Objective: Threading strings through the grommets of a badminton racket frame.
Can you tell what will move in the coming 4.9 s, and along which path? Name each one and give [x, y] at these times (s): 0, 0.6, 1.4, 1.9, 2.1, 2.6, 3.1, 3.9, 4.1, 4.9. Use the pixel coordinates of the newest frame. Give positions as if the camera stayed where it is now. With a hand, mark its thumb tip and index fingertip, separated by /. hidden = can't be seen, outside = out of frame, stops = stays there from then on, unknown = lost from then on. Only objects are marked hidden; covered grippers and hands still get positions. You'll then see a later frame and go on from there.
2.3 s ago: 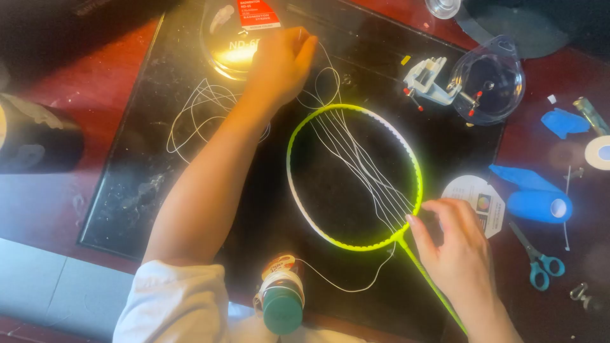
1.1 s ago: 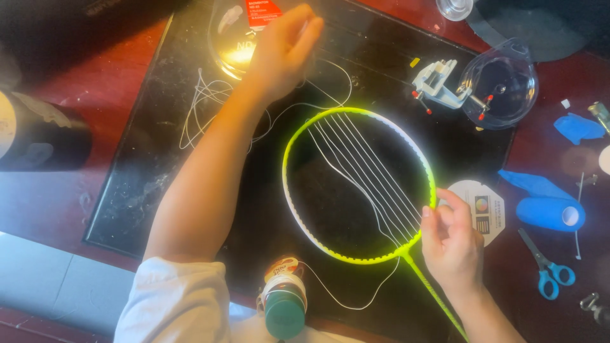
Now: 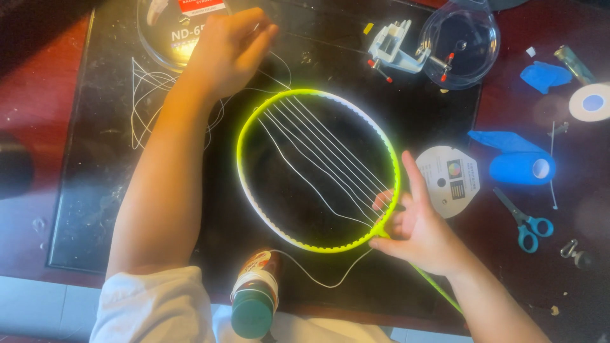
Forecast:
neon yellow badminton racket: [325, 178] [318, 183] [318, 183] [315, 185] [314, 185] [313, 186] [310, 187] [312, 186] stops
white racket string: [316, 154] [312, 159] [310, 161] [309, 161] [308, 163] [308, 163] [305, 164] [304, 164] [304, 165] [310, 169]
left hand: [272, 31]/[267, 39] [248, 8]/[255, 8] [235, 2]/[244, 10] [238, 2]/[245, 6] [242, 1]/[247, 10] [240, 4]/[251, 4] [239, 5]/[246, 12] [249, 8]/[250, 28] outside/[232, 0] [279, 57]/[283, 51]
right hand: [377, 244]/[406, 153] [372, 261]/[397, 165] [379, 247]/[389, 169] [384, 230]/[367, 204] [383, 229]/[366, 217] [382, 229]/[371, 224] [388, 219]/[370, 226] [392, 213]/[372, 228] [392, 213]/[371, 227] [388, 210]/[369, 222]

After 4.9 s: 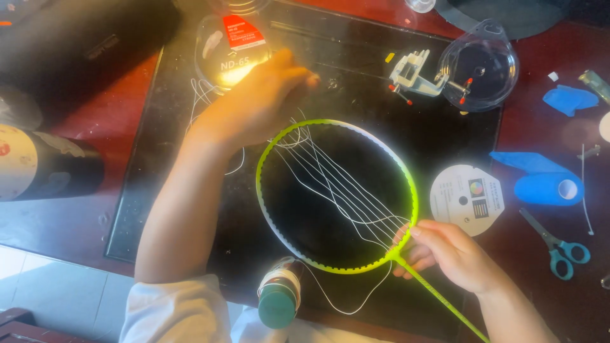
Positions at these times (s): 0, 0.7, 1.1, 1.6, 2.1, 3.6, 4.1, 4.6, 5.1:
neon yellow badminton racket: [343, 203] [346, 202] [345, 204] [345, 205] [348, 205] [352, 210] [358, 208] stops
white racket string: [334, 183] [334, 181] [332, 182] [331, 182] [332, 181] [337, 187] [361, 201] [326, 163] [328, 164]
left hand: [308, 84]/[311, 79] [310, 116]/[310, 109] [308, 115]/[309, 110] [312, 115]/[309, 113] [319, 122]/[312, 123] [330, 147]/[336, 130] [385, 187]/[381, 174] [406, 216]/[410, 203] [404, 218]/[408, 208]

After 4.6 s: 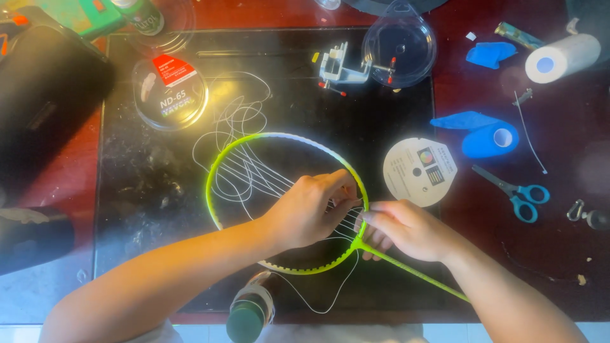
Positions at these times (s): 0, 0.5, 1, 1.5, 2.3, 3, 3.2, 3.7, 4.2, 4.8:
neon yellow badminton racket: [295, 208] [295, 209] [294, 209] [294, 209] [293, 208] [295, 205] [296, 205] [298, 206] [305, 193] [303, 196]
white racket string: [262, 177] [262, 178] [261, 179] [260, 179] [260, 179] [264, 175] [266, 174] [319, 207] [295, 177] [296, 181]
left hand: [352, 208]/[352, 195] [349, 211]/[348, 201] [351, 211]/[352, 198] [350, 212]/[349, 201] [350, 210]/[347, 200] [358, 210]/[355, 194] [361, 208]/[357, 194] [322, 161]/[312, 157] [212, 135]/[232, 155] [214, 139]/[231, 158]
right hand: [369, 218]/[362, 231] [368, 218]/[362, 233] [368, 220]/[362, 234] [369, 220]/[362, 233] [370, 220]/[363, 234] [370, 218]/[355, 218] [376, 209]/[366, 216] [382, 204]/[377, 208] [415, 191]/[411, 192] [389, 205]/[387, 197]

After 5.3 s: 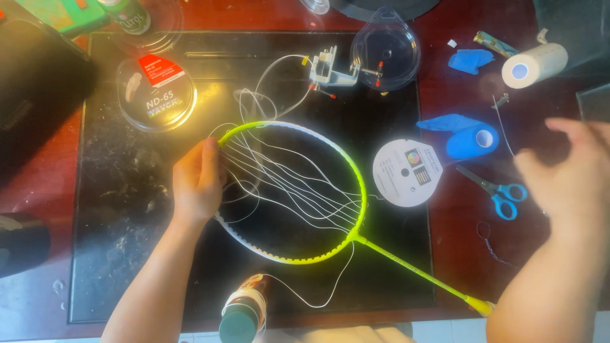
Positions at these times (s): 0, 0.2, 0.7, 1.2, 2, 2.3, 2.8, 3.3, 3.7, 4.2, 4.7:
right hand: [532, 149]/[557, 126] [395, 204]/[385, 176] [562, 148]/[559, 151] [432, 189]/[426, 155] [531, 178]/[541, 184] [509, 176]/[528, 159] [408, 200]/[390, 189] [392, 197]/[389, 190] [387, 197]/[386, 190] [384, 200]/[379, 189] [376, 195]/[372, 180]

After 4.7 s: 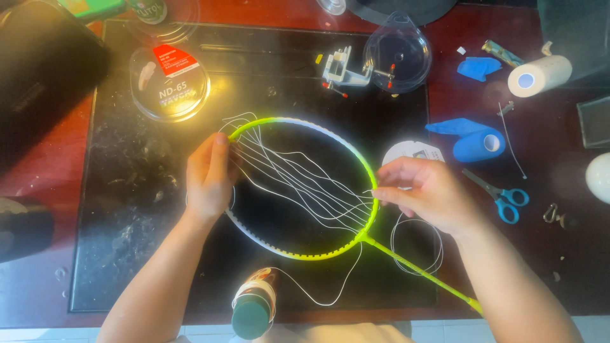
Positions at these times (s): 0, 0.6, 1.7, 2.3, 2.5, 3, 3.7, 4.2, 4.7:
right hand: [381, 195]/[377, 181] [366, 194]/[362, 171] [287, 138]/[283, 133] [287, 139]/[284, 137] [285, 140]/[283, 132] [284, 142]/[284, 110] [284, 141]/[286, 111] [285, 138]/[281, 113] [284, 137]/[277, 116]

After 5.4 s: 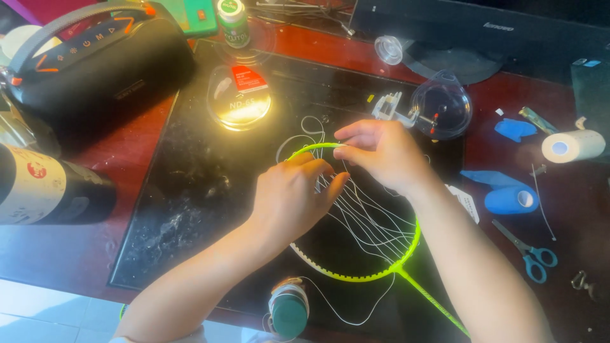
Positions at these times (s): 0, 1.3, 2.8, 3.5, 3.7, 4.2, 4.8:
white racket string: [360, 212] [349, 213] [348, 212] [350, 213] [349, 214] stops
left hand: [345, 178]/[326, 175] [331, 155]/[338, 145] [335, 154]/[338, 146] [335, 154]/[340, 147] [335, 153]/[340, 147] [338, 173]/[344, 153] [335, 174]/[340, 145]
right hand: [340, 154]/[337, 138] [399, 122]/[395, 121] [371, 143]/[364, 134] [365, 144]/[356, 137] [357, 154]/[351, 144] [354, 160]/[351, 150] [366, 174]/[372, 163]

